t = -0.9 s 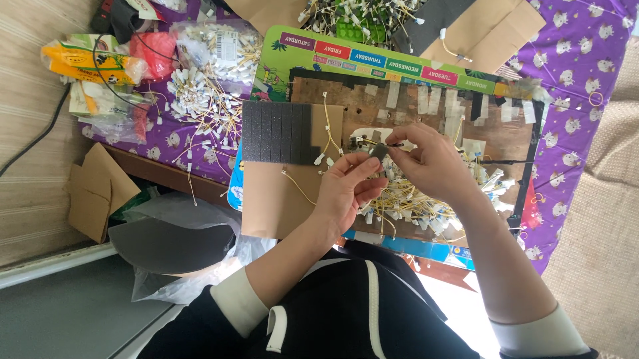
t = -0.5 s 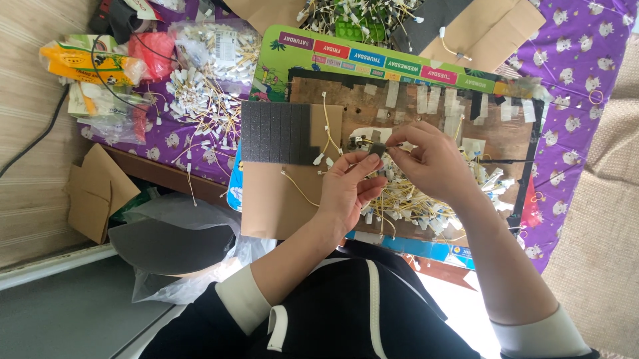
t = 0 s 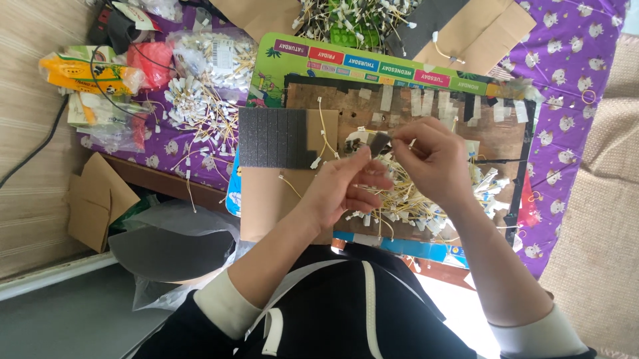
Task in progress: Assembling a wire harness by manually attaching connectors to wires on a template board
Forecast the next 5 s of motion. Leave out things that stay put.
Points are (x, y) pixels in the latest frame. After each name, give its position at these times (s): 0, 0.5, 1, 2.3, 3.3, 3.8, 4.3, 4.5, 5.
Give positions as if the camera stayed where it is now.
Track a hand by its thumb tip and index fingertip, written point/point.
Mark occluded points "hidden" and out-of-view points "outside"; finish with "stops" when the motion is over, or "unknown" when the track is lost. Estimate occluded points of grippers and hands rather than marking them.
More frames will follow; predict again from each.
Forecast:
yellow wire with white connectors: (385, 138) (386, 155) (386, 155) (379, 144) (335, 76) (333, 86) (337, 112) (373, 76) (307, 81)
small dark foam piece: (378, 144) (384, 157) (384, 152) (378, 141) hidden hidden hidden hidden hidden
left hand: (368, 148)/(383, 170) (385, 168)/(389, 147) (374, 134)/(386, 117) (377, 149)/(397, 97) (326, 80)/(333, 68) (325, 85)/(332, 74) (335, 89)/(333, 89) (356, 55)/(351, 54) (332, 107)/(332, 106)
right hand: (395, 143)/(393, 138) (397, 155)/(393, 157) (399, 156)/(396, 159) (387, 148)/(385, 147) (521, 308)/(460, 221) unknown

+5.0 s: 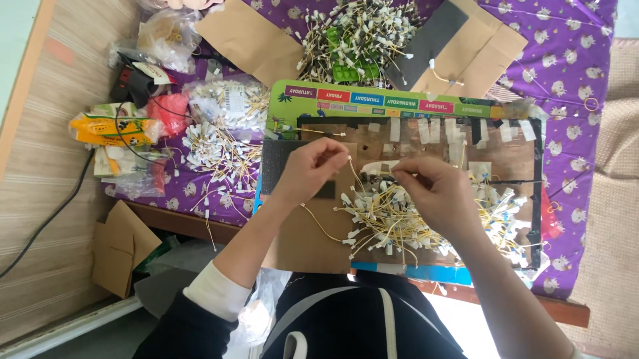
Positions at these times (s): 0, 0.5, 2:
left hand: (348, 158)/(347, 156) (327, 203)/(331, 185) (393, 200)/(385, 202)
right hand: (398, 177)/(396, 170) (388, 185)/(388, 183) (406, 190)/(403, 178)

